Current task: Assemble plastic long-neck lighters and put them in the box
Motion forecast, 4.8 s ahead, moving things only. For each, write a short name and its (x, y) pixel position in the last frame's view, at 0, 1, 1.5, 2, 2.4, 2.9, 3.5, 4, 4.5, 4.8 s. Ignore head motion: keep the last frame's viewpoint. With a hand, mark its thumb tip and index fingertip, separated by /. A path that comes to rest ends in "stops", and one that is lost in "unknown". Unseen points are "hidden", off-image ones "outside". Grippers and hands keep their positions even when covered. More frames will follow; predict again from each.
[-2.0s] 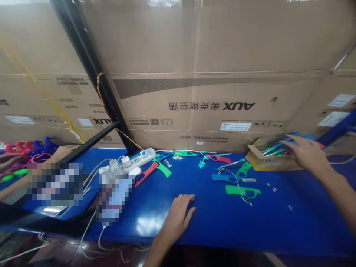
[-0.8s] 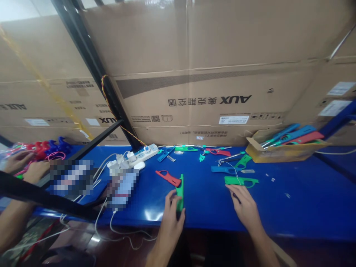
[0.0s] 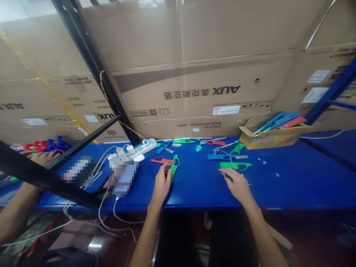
green lighter shell half (cover): (175, 168) (192, 166) (198, 164) (205, 159) (202, 161) (210, 157) hidden hidden hidden hidden
green lighter shell half (base): (184, 141) (179, 141) (187, 156) (191, 155) (190, 159) stops
metal lighter neck with white wire: hidden hidden hidden hidden hidden (187, 134) (179, 154) (181, 156) (182, 160) (183, 163)
left hand: (171, 170)/(170, 164) (187, 145)/(191, 145) (179, 158)/(187, 160) (190, 163)/(192, 156) (188, 140)/(188, 137) (184, 137)/(188, 135) (178, 156)/(182, 154) (180, 158)/(181, 156) (181, 161)/(183, 161) (182, 164)/(184, 164)
right hand: (224, 174)/(217, 171) (195, 159)/(195, 161) (198, 163)/(199, 161) (211, 146)/(209, 147) (203, 159)/(204, 155) (212, 145)/(211, 142) (200, 158)/(198, 156) (197, 160)/(194, 158) (198, 161)/(197, 161) (199, 162)/(196, 163)

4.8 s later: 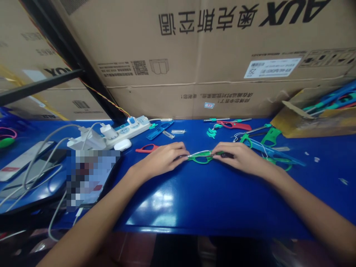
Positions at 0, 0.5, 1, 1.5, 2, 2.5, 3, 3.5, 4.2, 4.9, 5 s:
green lighter shell half (base): (205, 156) (206, 155) (207, 158) (207, 159) (207, 159) (208, 159) (208, 159) (210, 160) (206, 161) (205, 166) (205, 165)
left hand: (188, 158)/(191, 157) (191, 160)/(193, 160) (191, 160)/(193, 158) (191, 160)/(193, 159) (191, 160)/(193, 159) (190, 160)/(192, 158) (191, 159)/(193, 158) (191, 161)/(198, 158) (190, 162)/(199, 160) (195, 160)/(192, 161) (194, 157)/(191, 159)
right hand: (216, 157)/(210, 157) (216, 156)/(211, 156) (216, 158)/(212, 160) (214, 160)/(213, 162) (214, 158)/(213, 160) (216, 164)/(210, 161) (217, 170)/(216, 165) (212, 167)/(208, 160) (208, 166)/(204, 159) (209, 171)/(204, 164) (208, 171)/(204, 161)

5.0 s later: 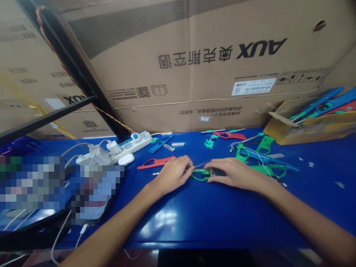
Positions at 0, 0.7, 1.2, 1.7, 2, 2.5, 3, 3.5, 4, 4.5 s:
metal lighter neck with white wire: (194, 168) (183, 172) (183, 172) (183, 172) (183, 172) (171, 173) (159, 174) (158, 179) (158, 179) (157, 183)
small teal plastic trigger: (209, 145) (207, 146) (209, 148) (203, 162) (202, 168) (202, 173) stops
left hand: (194, 168)/(191, 170) (185, 155)/(187, 152) (189, 166)/(189, 166) (197, 168)/(201, 157) (195, 169)/(203, 165) (199, 173)/(197, 172) (199, 172)/(195, 174) stops
right hand: (208, 181)/(204, 171) (213, 150)/(209, 149) (209, 153)/(211, 151) (207, 167)/(212, 164) (211, 173)/(213, 169) (211, 173)/(216, 175) stops

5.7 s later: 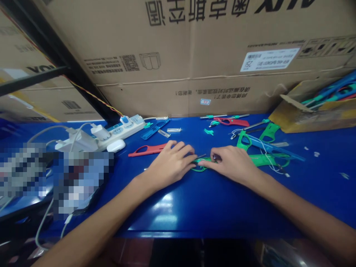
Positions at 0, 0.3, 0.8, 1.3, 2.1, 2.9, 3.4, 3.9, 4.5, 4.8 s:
metal lighter neck with white wire: (179, 161) (186, 158) (182, 158) (177, 158) (150, 161) stops
small clear gas tank: (164, 133) (164, 133) (164, 133) (164, 133) (164, 136) (179, 137) (195, 148) (199, 154) stops
left hand: (195, 164)/(196, 159) (187, 160)/(187, 158) (186, 160)/(185, 159) (185, 163)/(181, 155) (164, 140)/(168, 138) (179, 141)/(182, 137) (194, 154)/(197, 150) (196, 157)/(200, 154) (202, 161)/(204, 156) (200, 158)/(201, 154)
right hand: (199, 161)/(216, 164) (199, 160)/(216, 162) (201, 154)/(214, 159) (226, 130)/(227, 134) (304, 144)/(309, 147) (301, 134)/(311, 135) (212, 143)/(209, 143) (207, 152)/(202, 151) (209, 153)/(208, 149) (208, 154)/(207, 150)

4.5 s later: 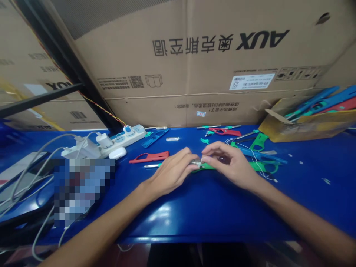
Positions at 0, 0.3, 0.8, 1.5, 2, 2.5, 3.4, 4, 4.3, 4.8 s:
green lighter shell half (base): (205, 167) (205, 167) (205, 167) (205, 167) (203, 166) (200, 169) (201, 171) stops
metal lighter neck with white wire: (153, 166) (153, 166) (153, 166) (153, 166) (152, 166) (148, 172) (153, 170) stops
small clear gas tank: (196, 162) (195, 161) (197, 163) (198, 159) (210, 153) (207, 171) (204, 167) (204, 167) (204, 167) (201, 165)
left hand: (197, 166)/(199, 162) (196, 164)/(197, 161) (198, 167)/(200, 163) (196, 166)/(200, 162) (193, 160)/(195, 154) (193, 163)/(193, 163) (195, 165)/(198, 167) stops
right hand: (203, 159)/(202, 155) (202, 160)/(202, 156) (204, 163)/(204, 162) (202, 166)/(195, 155) (209, 161)/(209, 157) (206, 175)/(208, 173) (205, 171)/(205, 168) (204, 171)/(205, 168) (204, 170)/(205, 169) (201, 168)/(201, 166)

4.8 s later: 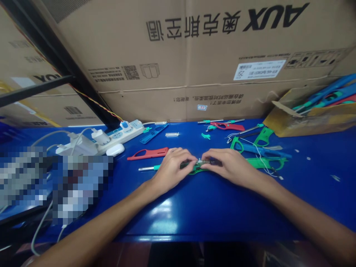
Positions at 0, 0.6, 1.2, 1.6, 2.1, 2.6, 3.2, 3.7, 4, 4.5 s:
metal lighter neck with white wire: (151, 168) (150, 169) (151, 169) (152, 169) (175, 166) (176, 164) stops
left hand: (197, 161)/(197, 165) (195, 162)/(196, 163) (196, 162)/(196, 165) (198, 165)/(197, 167) (187, 176)/(188, 165) (185, 172)/(193, 165) (186, 171)/(189, 166) (184, 171)/(188, 166) (185, 171)/(188, 166) (186, 171)/(190, 163)
right hand: (202, 165)/(202, 163) (204, 166)/(203, 162) (204, 165)/(202, 163) (204, 166)/(202, 164) (205, 166)/(203, 163) (208, 163)/(205, 160) (210, 164)/(203, 161) (210, 166)/(201, 163) (211, 167)/(201, 168) (213, 163)/(209, 165)

